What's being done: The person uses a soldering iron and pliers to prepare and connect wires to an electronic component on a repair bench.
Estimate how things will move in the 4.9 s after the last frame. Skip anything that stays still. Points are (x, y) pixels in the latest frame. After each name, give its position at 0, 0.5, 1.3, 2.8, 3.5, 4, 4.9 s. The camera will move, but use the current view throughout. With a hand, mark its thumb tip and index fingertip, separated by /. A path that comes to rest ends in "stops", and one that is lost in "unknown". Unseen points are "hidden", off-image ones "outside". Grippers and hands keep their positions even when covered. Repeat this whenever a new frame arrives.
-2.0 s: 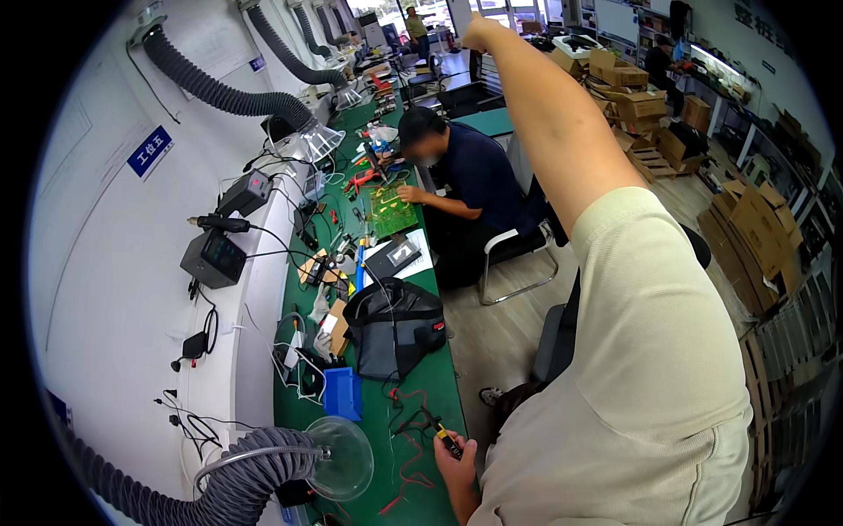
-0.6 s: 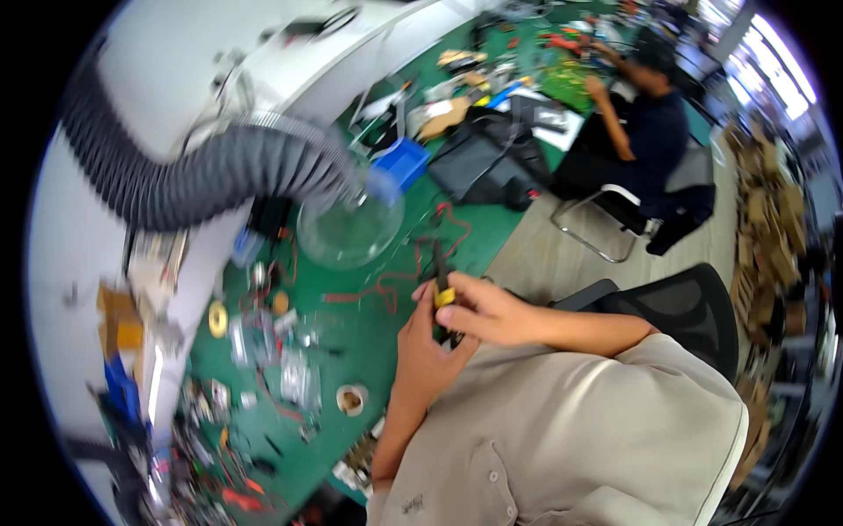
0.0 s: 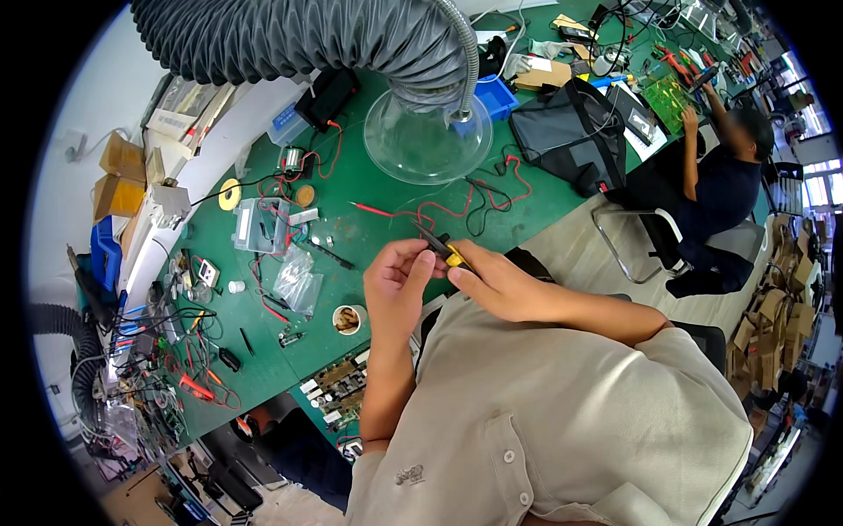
yellow and black pliers: (448, 254) (426, 260) (418, 270) (425, 269) (430, 265) stops
left hand: (426, 254)/(427, 242) (409, 265)/(406, 253) (404, 275)/(398, 263) (417, 261)/(419, 272) (417, 266)/(420, 262) stops
right hand: (454, 277)/(454, 266) (445, 283)/(437, 262) (438, 289)/(430, 268) (431, 282)/(439, 274) (432, 274)/(441, 272) (433, 281)/(439, 286) (437, 283)/(440, 282)

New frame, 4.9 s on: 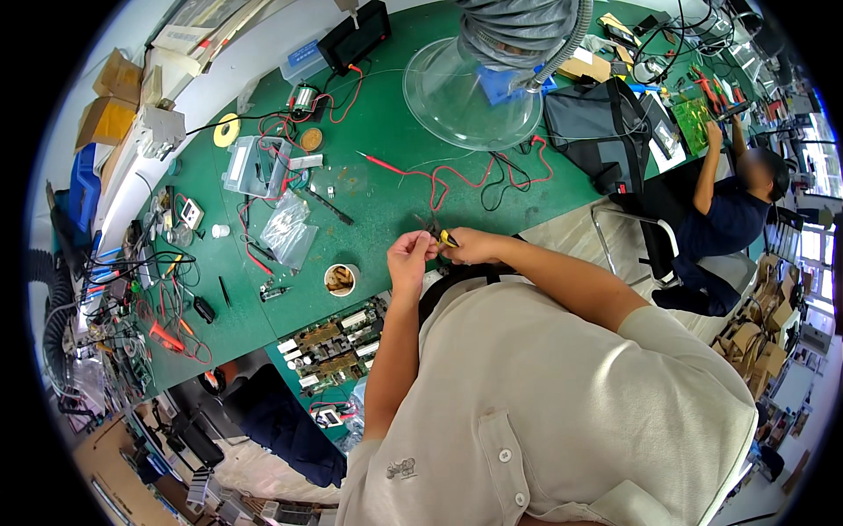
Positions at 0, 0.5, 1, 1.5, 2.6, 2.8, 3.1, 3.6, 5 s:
yellow and black pliers: (444, 237) (441, 235) (442, 235) (441, 234) (436, 226) (436, 229) (412, 224) (421, 221) (421, 221)
black test probe with lead: (511, 164) (511, 164) (511, 164) (511, 164) (511, 164) (511, 164) (511, 164) (509, 156) (490, 228)
short thin black heat-shrink sleeve: hidden hidden hidden hidden (422, 235) (407, 241) (396, 265) (405, 283) (418, 239)
left hand: (425, 234)/(429, 233) (424, 231)/(430, 235) (426, 232)/(428, 238) (424, 233)/(429, 235) (416, 235)/(419, 234) (403, 243)/(404, 240) (399, 268)/(396, 261) (406, 282)/(409, 283) (417, 245)/(413, 232)
right hand: (443, 253)/(445, 252) (440, 248)/(438, 243) (442, 249)/(437, 238) (441, 245)/(446, 242) (434, 242)/(446, 241) (442, 240)/(447, 231) (426, 236)/(420, 221) (500, 166)/(502, 155) (495, 233)/(489, 223)

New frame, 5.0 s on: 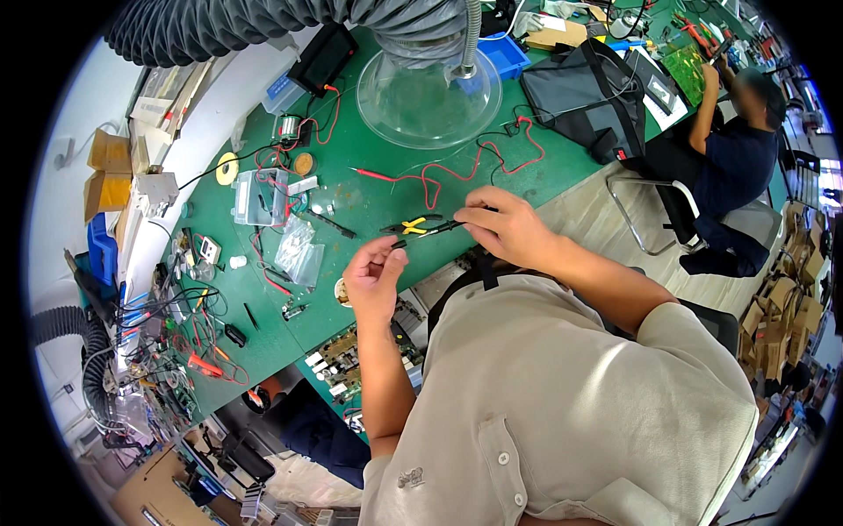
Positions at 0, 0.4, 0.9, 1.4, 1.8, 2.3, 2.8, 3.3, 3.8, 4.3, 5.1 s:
black test probe with lead: (452, 225) (448, 232) (446, 235) (445, 233) (443, 230) (449, 230) (451, 232) (448, 230) (438, 242) (456, 220) (460, 221)
short thin black heat-shrink sleeve: (399, 245) (414, 243) (418, 240) (418, 239) (418, 237) (422, 236) (426, 239) (422, 237) hidden hidden hidden
left hand: (400, 251)/(394, 238) (415, 252)/(408, 237) (422, 248)/(417, 234) (421, 248)/(414, 234) (419, 245)/(415, 234) (420, 244)/(416, 234) (424, 248)/(418, 235) (422, 246)/(416, 232) (416, 243)/(416, 237) (410, 260)/(420, 252) outside
right hand: (473, 226)/(463, 218) (468, 232)/(458, 224) (462, 239)/(452, 229) (459, 239)/(449, 228) (458, 238)/(449, 225) (459, 239)/(451, 225) (460, 242)/(451, 229) (454, 241)/(447, 225) (444, 252)/(445, 245) (459, 227)/(462, 225) (466, 222)/(468, 221)

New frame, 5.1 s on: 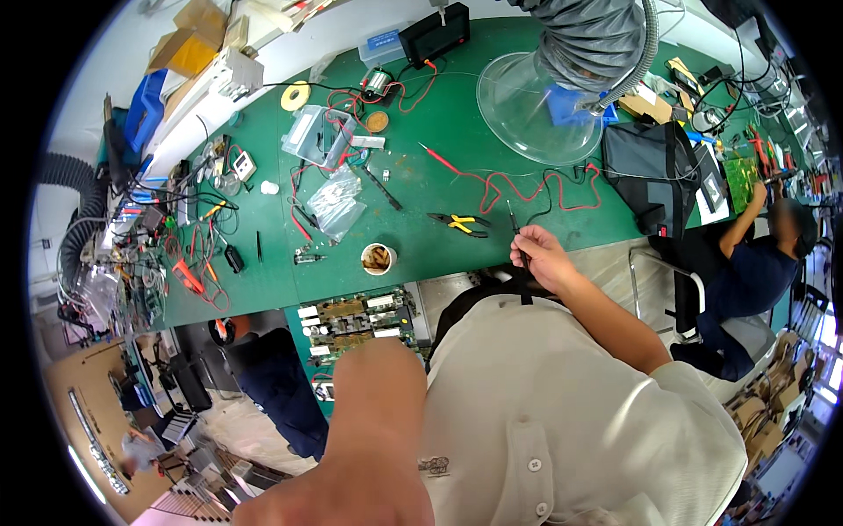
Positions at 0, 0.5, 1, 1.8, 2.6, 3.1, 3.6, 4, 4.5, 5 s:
black test probe with lead: (518, 234) (518, 236) (517, 235) (494, 245) (500, 258) (511, 238) (517, 231) (511, 242) (488, 211) (497, 219)
wider black heat-shrink tube: hidden hidden hidden hidden hidden hidden hidden hidden (327, 156) (413, 209)
left hand: outside outside outside (479, 246)/(478, 236) (448, 248)/(450, 249) (410, 231)/(407, 223) (314, 150)/(315, 147) (326, 136)/(327, 137) (328, 159)/(328, 157) (402, 212)/(402, 201)
right hand: (518, 237)/(520, 237) (518, 238)/(519, 238) (517, 237)/(518, 237) (501, 256)/(501, 251) (502, 262)/(505, 258) (518, 243)/(519, 241) (516, 235)/(517, 237) (511, 245)/(512, 247) (485, 216)/(486, 211) (494, 225)/(491, 213)

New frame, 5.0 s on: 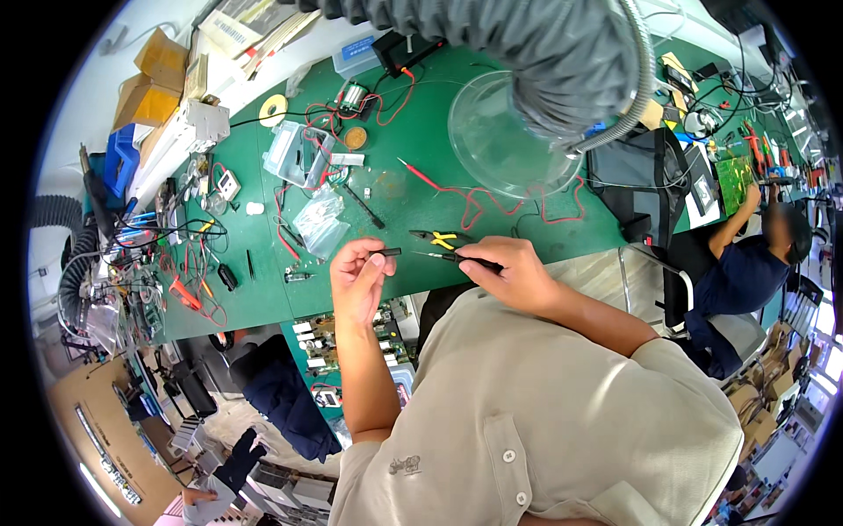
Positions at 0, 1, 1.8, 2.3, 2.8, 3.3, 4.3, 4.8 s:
black test probe with lead: (470, 260) (486, 278) (478, 273) (466, 270) (464, 269) (460, 265) (466, 263) (466, 274)
wider black heat-shrink tube: (389, 252) (456, 273) (460, 269) (449, 258) (452, 261) (447, 255) (451, 253) (454, 267)
left hand: (379, 256)/(378, 244) (447, 274)/(448, 265) (452, 267)/(454, 262) (428, 245)/(441, 247) (437, 244)/(442, 252) (429, 238)/(439, 242) (437, 233)/(448, 252) (443, 244)/(451, 263)
right hand: (467, 268)/(464, 254) (487, 287)/(484, 273) (483, 281)/(483, 270) (470, 275)/(466, 287) (469, 273)/(463, 284) (462, 271)/(470, 281) (465, 273)/(472, 277) (463, 284)/(477, 294)

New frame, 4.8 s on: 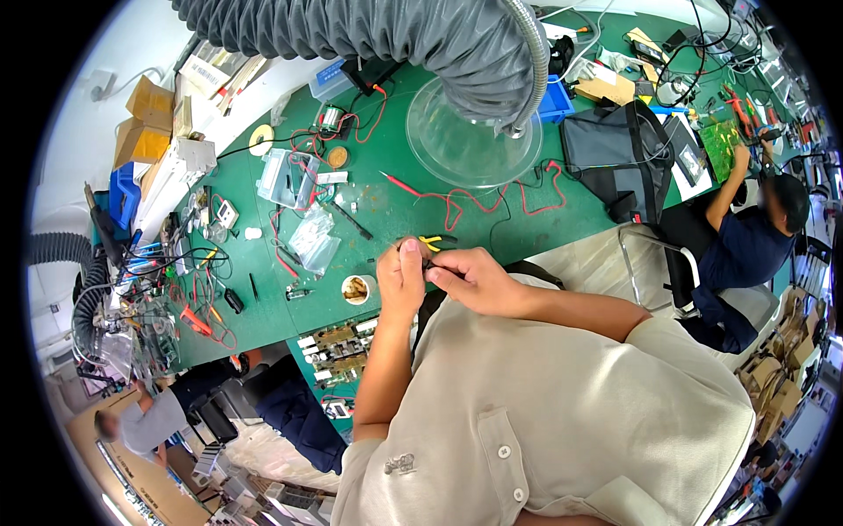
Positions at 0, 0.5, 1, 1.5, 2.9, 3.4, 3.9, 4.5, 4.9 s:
black test probe with lead: (436, 267) (442, 267) (432, 266) (439, 267) (440, 268) (440, 268) (396, 263) (359, 259) (356, 243)
wider black heat-shrink tube: (424, 262) (410, 251) (421, 260) (408, 253) hidden hidden (378, 258) (342, 254) (344, 233)
left hand: (410, 241)/(423, 259) (420, 245)/(433, 260) (407, 239)/(416, 260) (422, 244)/(430, 264) (417, 243)/(427, 270) (424, 246)/(437, 265) (387, 264)/(391, 263) (346, 264)/(346, 255) (161, 280)/(162, 275)
right hand: (433, 277)/(450, 286) (440, 272)/(454, 281) (436, 271)/(441, 288) (441, 275)/(447, 290) (444, 276)/(449, 293) (444, 272)/(444, 288) (402, 263)/(405, 277) (365, 261)/(368, 271) (359, 250)/(367, 257)

